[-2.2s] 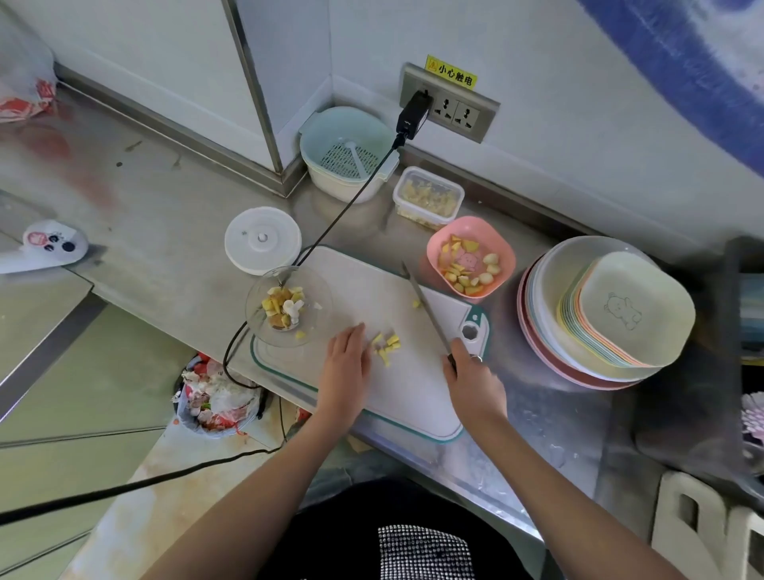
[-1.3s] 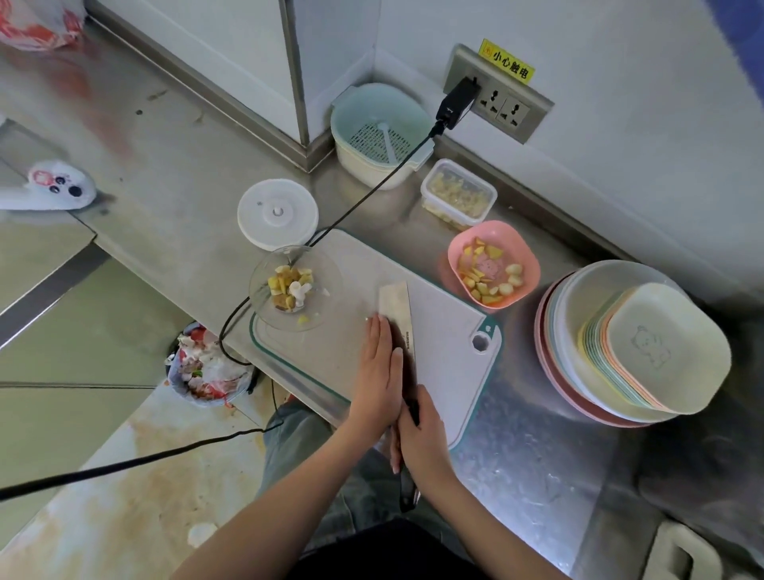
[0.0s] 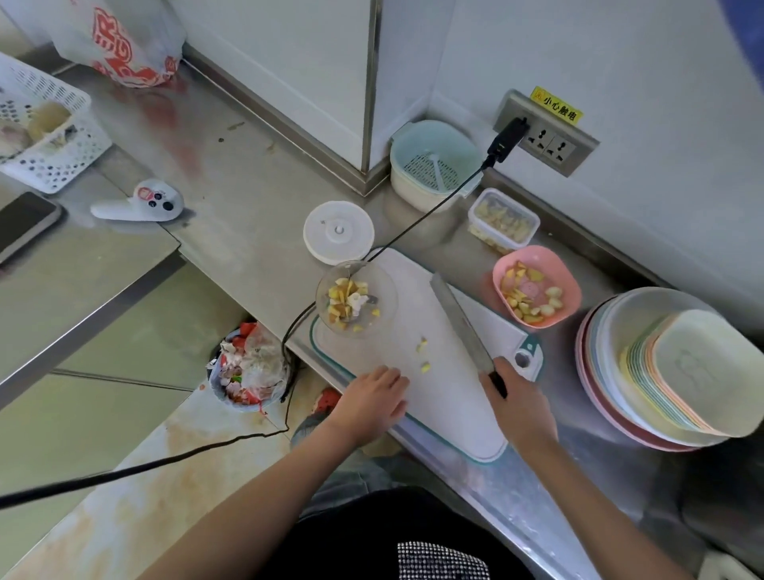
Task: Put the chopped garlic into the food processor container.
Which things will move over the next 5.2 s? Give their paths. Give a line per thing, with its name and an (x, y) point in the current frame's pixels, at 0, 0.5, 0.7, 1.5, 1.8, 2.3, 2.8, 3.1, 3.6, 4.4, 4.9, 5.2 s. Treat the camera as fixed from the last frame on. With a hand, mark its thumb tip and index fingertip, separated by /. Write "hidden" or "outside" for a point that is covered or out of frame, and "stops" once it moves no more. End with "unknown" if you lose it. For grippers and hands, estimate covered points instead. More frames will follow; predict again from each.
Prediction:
cleaver with black handle: (469, 335) (475, 383) (445, 382) (389, 296) (466, 331) (488, 398) (530, 399) (545, 407) (526, 394) (523, 420) (513, 416) (513, 416)
clear food chopper bowl: (356, 300) (356, 300) (356, 300) (356, 300) (356, 300) (356, 300) (356, 300) (381, 297) (362, 300) (449, 334) (449, 336) (429, 327)
chopped garlic pieces: (346, 301) (346, 301) (346, 301) (346, 301) (346, 301) (346, 301) (346, 301) (385, 316) (354, 305) (437, 328) (438, 328) (426, 325)
left hand: (405, 398)/(400, 389) (393, 366)/(396, 342) (413, 362)/(410, 331) (375, 309)/(360, 275) (378, 360)/(378, 352) (415, 359)/(407, 354) (368, 302)/(363, 288) (366, 307)/(364, 310) (339, 292)/(321, 267) (415, 295)/(425, 297) (420, 272)/(423, 274) (355, 241)/(352, 214)
right hand: (483, 374)/(489, 378) (469, 410)/(477, 430) (441, 407)/(441, 416) (386, 323)/(385, 337) (462, 364)/(466, 378) (484, 428)/(492, 448) (520, 425)/(519, 430) (532, 433)/(532, 433) (510, 428)/(515, 427) (523, 458)/(536, 450) (485, 381)/(497, 346) (434, 299)/(431, 278)

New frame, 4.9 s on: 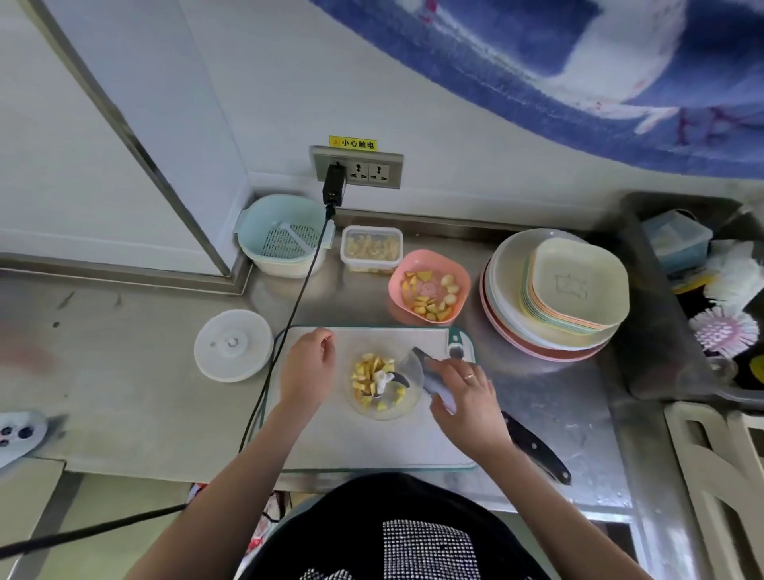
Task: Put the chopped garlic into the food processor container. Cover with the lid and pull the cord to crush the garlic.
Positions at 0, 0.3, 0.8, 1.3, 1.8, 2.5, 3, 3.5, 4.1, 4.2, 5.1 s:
clear food chopper bowl: (384, 379) (362, 385) (359, 378) (355, 412) (353, 397) (350, 381) (322, 357) (322, 329) (321, 357) (329, 367) hidden
white round chopper lid with pull cord: (233, 344) (237, 338) (242, 344) (356, 349) (365, 368) (362, 371) (345, 326) (338, 292) (334, 309) (340, 343) (343, 352)
chopped garlic pieces: (371, 378) (359, 384) (348, 372) (350, 413) hidden hidden hidden hidden hidden hidden hidden
left hand: (328, 338)/(332, 337) (253, 346)/(236, 323) (278, 355)/(231, 299) (386, 398)/(354, 292) (322, 350)/(329, 338) (339, 374)/(353, 360) (339, 278)/(382, 311) (324, 243)/(367, 269) (318, 262)/(360, 288) (321, 283)/(349, 323) (337, 367)/(319, 329)
right hand: (435, 398)/(427, 362) (352, 358)/(339, 341) (345, 366)/(329, 347) (375, 304)/(326, 322) (338, 399)/(355, 330) (352, 414)/(355, 334) (330, 376)/(297, 282) (293, 329)/(294, 235) (293, 346)/(304, 257) (314, 390)/(311, 293) (384, 432)/(354, 391)

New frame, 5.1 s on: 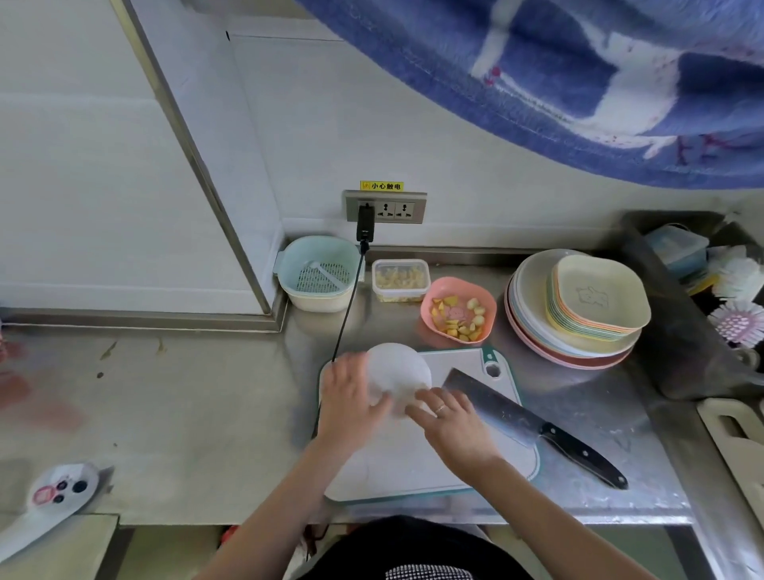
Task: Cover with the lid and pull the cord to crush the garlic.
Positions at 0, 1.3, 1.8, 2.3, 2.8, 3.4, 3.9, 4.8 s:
white round chopper lid with pull cord: (393, 375) (408, 379) (405, 375) (405, 373) (405, 370) stops
left hand: (394, 388)/(369, 354) (419, 423)/(432, 356) (411, 425)/(429, 355) (413, 418)/(426, 349) (420, 418)/(425, 346) (419, 415)/(425, 344) (421, 416)/(428, 346) (421, 411)/(422, 341)
right hand: (440, 453)/(408, 412) (559, 462)/(573, 480) (426, 411)/(424, 414) (513, 410)/(525, 431) (433, 400)/(433, 401) (510, 406)/(519, 422) (428, 396)/(432, 400) (444, 391)/(451, 396)

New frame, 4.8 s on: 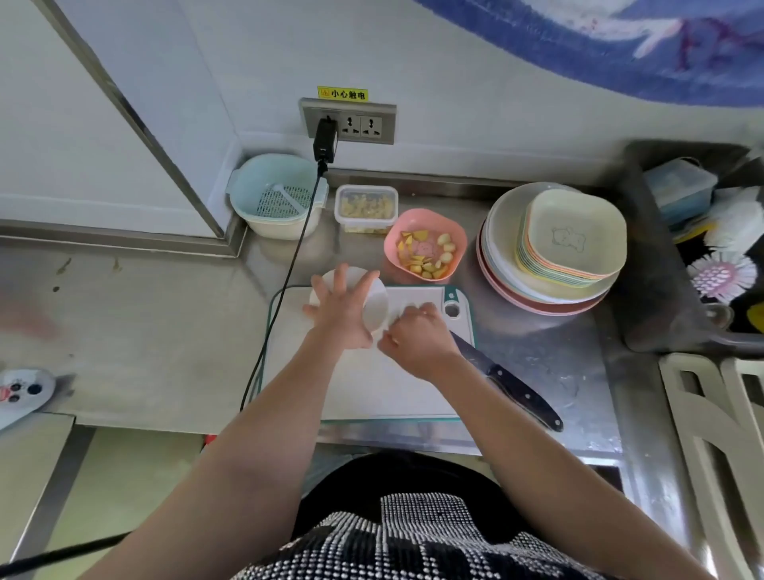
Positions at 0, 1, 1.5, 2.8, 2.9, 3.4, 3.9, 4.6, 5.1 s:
clear food chopper bowl: hidden hidden hidden (342, 303) (344, 306) (338, 327) (342, 341) hidden hidden
white round chopper lid with pull cord: (352, 300) (348, 302) (344, 299) (350, 271) (353, 272) (343, 298) (357, 312) (342, 302) (327, 301)
left hand: (367, 345)/(375, 276) (366, 344)/(371, 275) (359, 340)/(362, 271) (352, 280)/(325, 241) (355, 283)/(329, 244) (353, 302)/(326, 271) (361, 327)/(347, 279) (331, 321)/(375, 274) (326, 346)/(386, 282)
right hand: (387, 327)/(398, 332) (381, 317)/(382, 327) (421, 324)/(427, 341) (369, 304)/(378, 273) (372, 304)/(380, 280) (412, 354)/(396, 331) (433, 359)/(429, 326) (370, 331)/(357, 311) (373, 325)/(366, 309)

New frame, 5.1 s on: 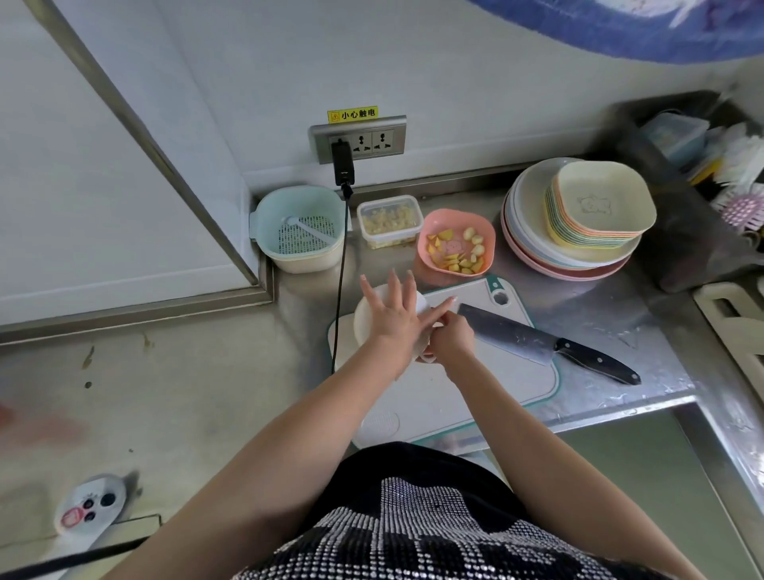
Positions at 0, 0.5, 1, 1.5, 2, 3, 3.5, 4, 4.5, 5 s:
white round chopper lid with pull cord: (389, 321) (383, 322) (390, 320) (390, 323) (396, 326) (390, 326) (401, 323) (406, 323) (389, 317) (394, 317)
left hand: (403, 365)/(449, 287) (400, 365)/(415, 298) (407, 356)/(428, 299) (412, 361)/(428, 300) (407, 363)/(430, 304) (406, 365)/(429, 305) (416, 366)/(437, 304) (418, 363)/(440, 301) (413, 355)/(425, 295) (420, 357)/(424, 293)
right hand: (442, 332)/(426, 319) (553, 365)/(533, 361) (427, 336)/(439, 320) (428, 331)/(427, 320) (568, 348)/(564, 346) (435, 363)/(439, 362) (444, 362)/(455, 364) (472, 358)/(478, 365) (421, 344)/(433, 359) (498, 318)/(509, 337)

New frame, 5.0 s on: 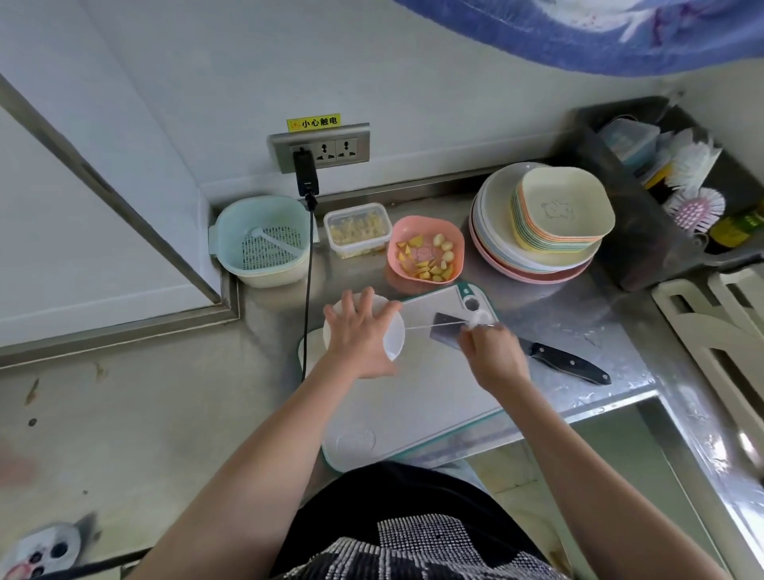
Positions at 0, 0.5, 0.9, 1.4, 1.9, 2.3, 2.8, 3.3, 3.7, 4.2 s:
white round chopper lid with pull cord: (365, 330) (366, 333) (396, 297) (368, 316) (369, 333) (371, 332) (364, 330) (358, 331) (359, 332) (350, 330)
left hand: (393, 370)/(395, 305) (390, 372)/(395, 306) (405, 321)/(424, 273) (382, 370)/(399, 304) (387, 373)/(398, 312) (388, 366)/(404, 307) (386, 367)/(395, 304) (386, 367)/(389, 304) (382, 369)/(392, 308) (379, 369)/(379, 304)
right hand: (469, 327)/(480, 346) (481, 345)/(485, 359) (450, 325)/(460, 358) (416, 345)/(433, 375) (448, 352)/(460, 361) (539, 357)/(544, 379) (454, 354)/(458, 363) (490, 363)/(494, 376) (427, 356)/(437, 356) (538, 377)/(537, 391)

